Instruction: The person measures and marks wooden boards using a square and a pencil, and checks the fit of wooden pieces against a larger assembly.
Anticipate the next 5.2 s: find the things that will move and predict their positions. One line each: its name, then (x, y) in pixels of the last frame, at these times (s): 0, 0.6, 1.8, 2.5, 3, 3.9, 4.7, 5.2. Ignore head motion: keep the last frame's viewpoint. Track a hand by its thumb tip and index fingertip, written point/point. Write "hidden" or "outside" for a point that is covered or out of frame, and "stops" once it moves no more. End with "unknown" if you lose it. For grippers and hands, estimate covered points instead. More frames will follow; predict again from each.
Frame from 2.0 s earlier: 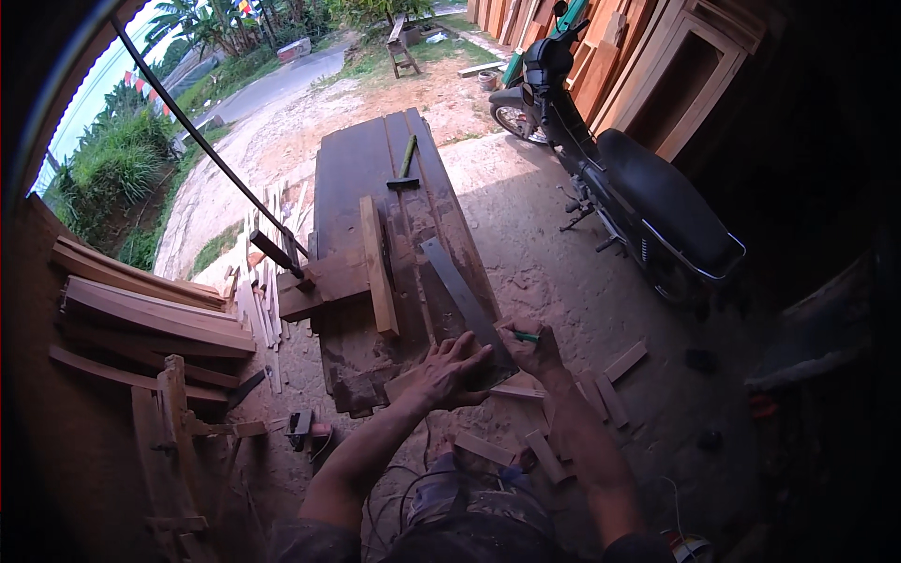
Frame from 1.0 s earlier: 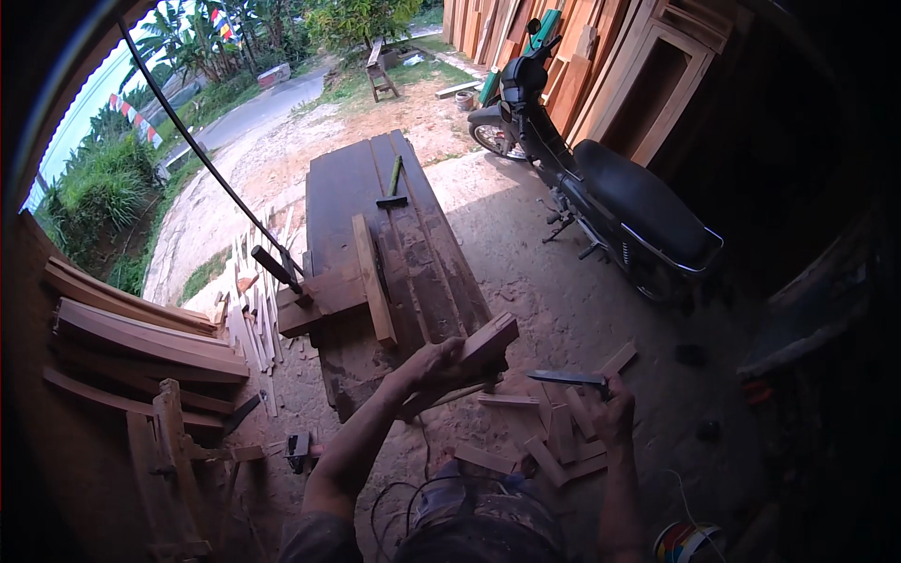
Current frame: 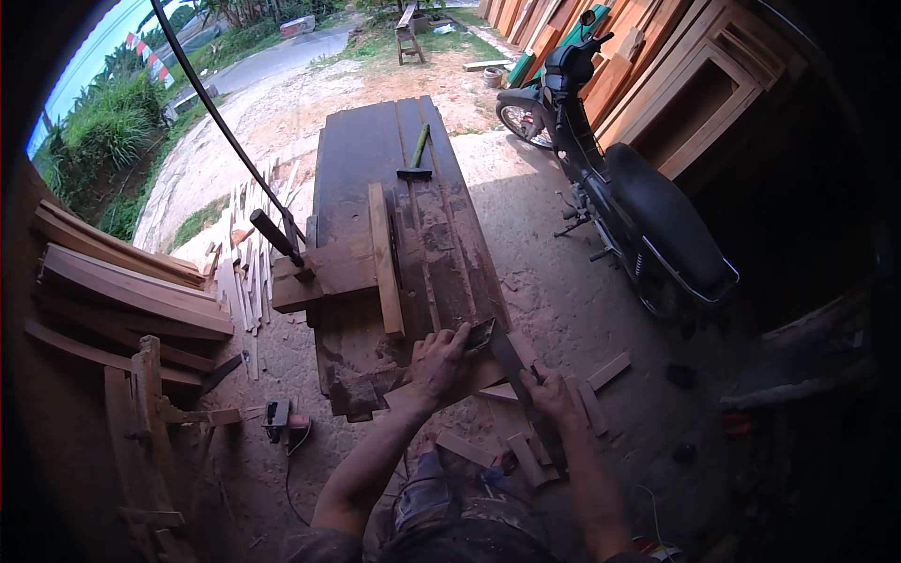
short wooden board: (462, 374) (465, 378) (466, 374) (465, 379) (460, 380) (446, 382) (465, 379) (461, 439)
metal try square: (517, 377) (513, 364) (507, 360) (507, 347) (505, 364) (524, 380) (632, 400) (588, 380)
green pencil: (536, 374) (539, 384) (545, 403) (569, 361) (538, 361) (570, 405) (633, 427) hidden
left hand: (469, 356)/(465, 324) (473, 364)/(465, 335) (475, 374)/(464, 348) (474, 365)/(463, 340) (475, 359)/(464, 336) (480, 356)/(472, 329) (494, 391)/(461, 341) (472, 469)/(432, 450)
right hand: (520, 374)/(524, 380) (520, 383)/(520, 393) (524, 403)/(523, 411) (566, 342)/(551, 356) (526, 349)/(524, 351) (553, 389)/(550, 399) (627, 408)/(618, 417) (579, 380)/(578, 381)

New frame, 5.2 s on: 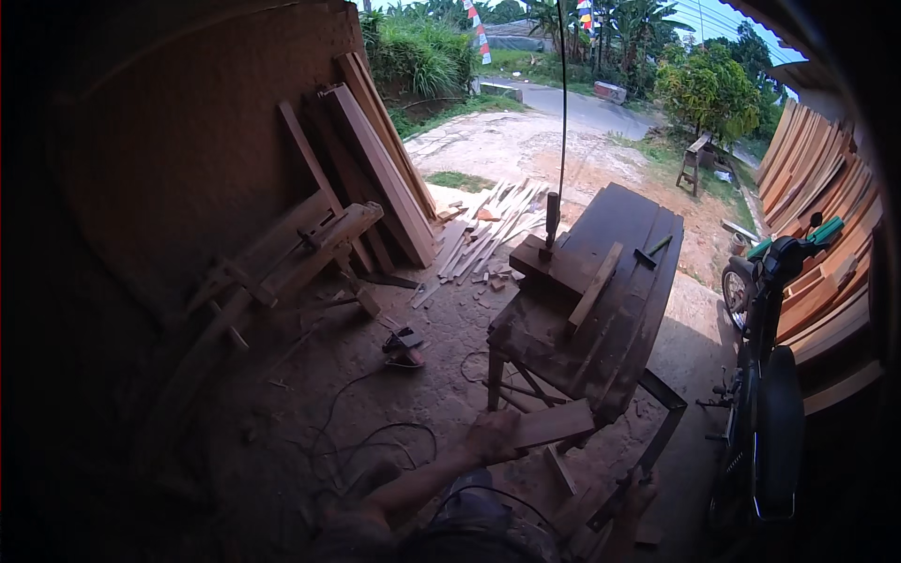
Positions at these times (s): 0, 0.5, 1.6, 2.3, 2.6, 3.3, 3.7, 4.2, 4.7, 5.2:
short wooden board: (539, 428) (443, 441) (359, 413) (414, 449) (481, 483) (445, 429) (348, 395) (293, 383) (273, 364) (243, 301)
metal try square: (656, 443) (613, 390) (608, 361) (608, 361) (608, 361) (608, 361) (608, 361) (608, 361) hidden hidden
green pencil: hidden hidden hidden (507, 479) (495, 497) (483, 467) (400, 439) (348, 398) (310, 364) (239, 275)
left hand: (523, 455)/(515, 418) (447, 470)/(428, 452) (340, 408)/(373, 411) (409, 436)/(424, 450) (482, 475)/(484, 491) (443, 434)/(441, 431) (351, 401)/(367, 389) (300, 386)/(314, 372) (277, 367)/(284, 356) (255, 328)/(244, 318)
right hand: (640, 466)/(638, 468) (609, 398)/(626, 392) (648, 483)/(640, 486) (495, 474)/(496, 487) (485, 492)/(477, 498) (467, 476)/(463, 470) (397, 438)/(391, 410) (337, 425)/(311, 401) (310, 368)/(299, 350) (239, 278)/(229, 275)

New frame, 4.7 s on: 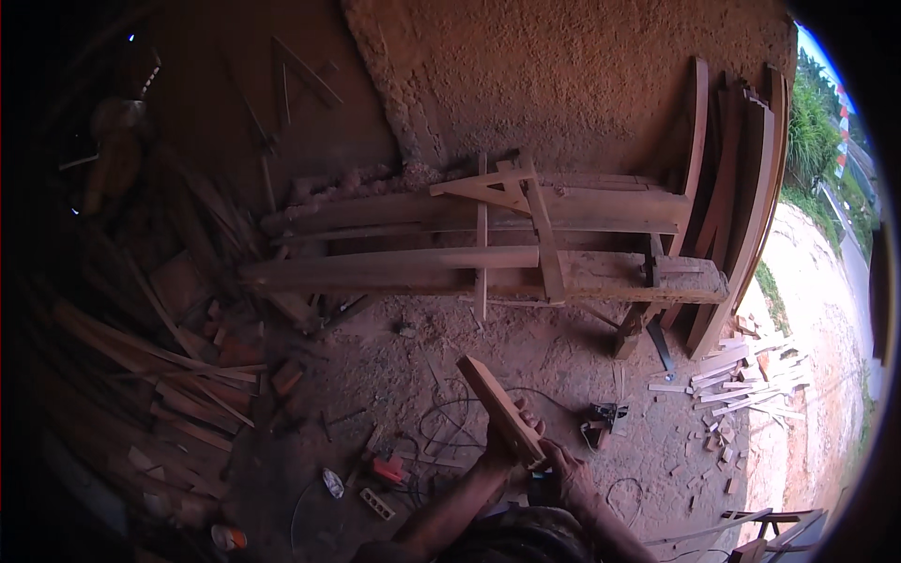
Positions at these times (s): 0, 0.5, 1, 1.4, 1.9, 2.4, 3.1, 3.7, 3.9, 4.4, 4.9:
short wooden board: (501, 410) (540, 311) (499, 215) (499, 196) (509, 217) (508, 224) (511, 218) (513, 215) (513, 213) (514, 213) (523, 212)
green pencil: (538, 474) (570, 291) (573, 233) (540, 241) (565, 261) (559, 272) (566, 274) (553, 277) stops
left hand: (502, 405)/(522, 403) (522, 342)/(519, 311) (506, 237)/(508, 231) (508, 220)/(511, 219) (515, 236)/(514, 233) (514, 242)/(513, 239) (515, 237)/(514, 236) (515, 237)/(516, 232) (517, 234)/(518, 231) (517, 234)/(518, 233) (519, 235)/(522, 225)
right hand: (533, 479)/(544, 443) (566, 293)/(555, 271) (557, 228)/(558, 226) (532, 241)/(537, 244) (557, 256)/(557, 264) (551, 268)/(549, 277) (580, 257)/(557, 271) (539, 269)/(541, 268) stops

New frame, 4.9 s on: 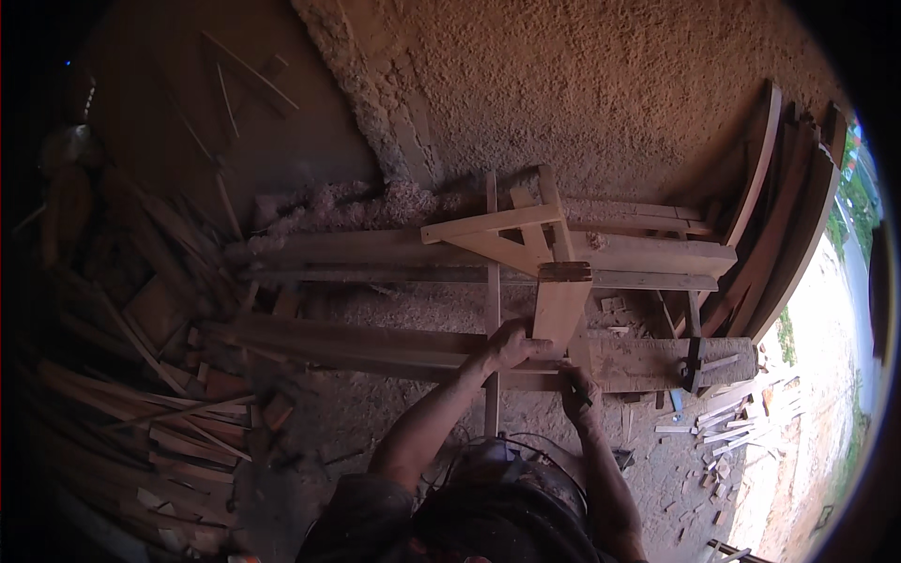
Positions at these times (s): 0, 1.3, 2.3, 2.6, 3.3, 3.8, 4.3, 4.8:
green pencil: (581, 396) (583, 379) (594, 386) (596, 391) stops
right hand: (564, 378)/(564, 371) (570, 363)/(569, 361) (583, 368)/(583, 364) (584, 374)/(585, 370) (581, 371)/(583, 370) (584, 371)/(586, 372) (588, 369)/(581, 363) (585, 369)/(578, 364)

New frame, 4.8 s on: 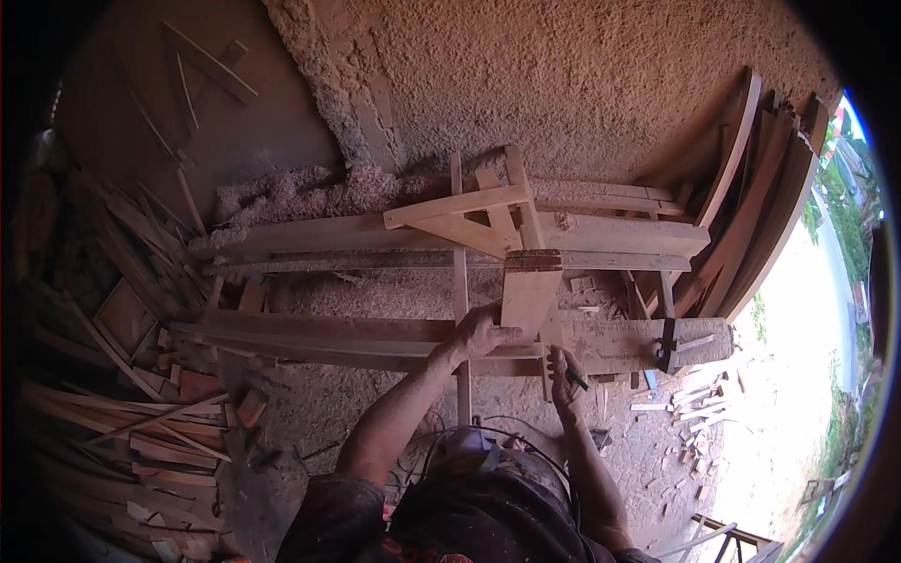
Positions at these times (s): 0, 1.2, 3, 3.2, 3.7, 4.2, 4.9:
short wooden board: (529, 294) (529, 295) (530, 291) (531, 291) (530, 290) (526, 289) (502, 283)
green pencil: (574, 376) (558, 368) (553, 372) (554, 373) (553, 373) (560, 372) (584, 378)
left hand: (521, 334)/(523, 310) (520, 335)/(523, 307) (522, 333)/(524, 307) (521, 333)/(524, 305) (522, 333)/(525, 308) (521, 329)/(523, 305) (498, 300)/(505, 290)
right hand: (558, 353)/(550, 348) (543, 350)/(536, 348) (536, 361)/(536, 355) (535, 361)/(535, 355) (536, 362)/(536, 356) (543, 359)/(543, 353) (545, 377)/(545, 377)

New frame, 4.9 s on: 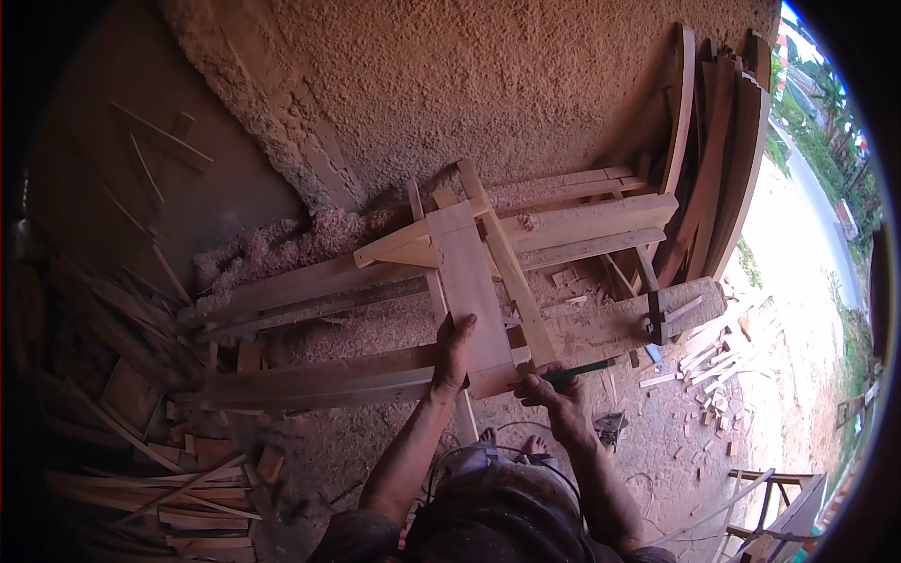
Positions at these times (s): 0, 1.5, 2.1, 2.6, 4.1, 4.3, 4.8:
short wooden board: (472, 298) (564, 332) (630, 436) (657, 448) outside outside outside
green pencil: (570, 372) (633, 439) (743, 431) (750, 474) outside outside outside
left hand: (470, 315)/(476, 304) (558, 363)/(560, 343) (616, 457)/(614, 441) (643, 464)/(644, 451) outside outside outside
right hand: (531, 379)/(532, 379) (605, 438)/(602, 436) (730, 410)/(726, 407) (741, 447)/(738, 444) outside outside outside

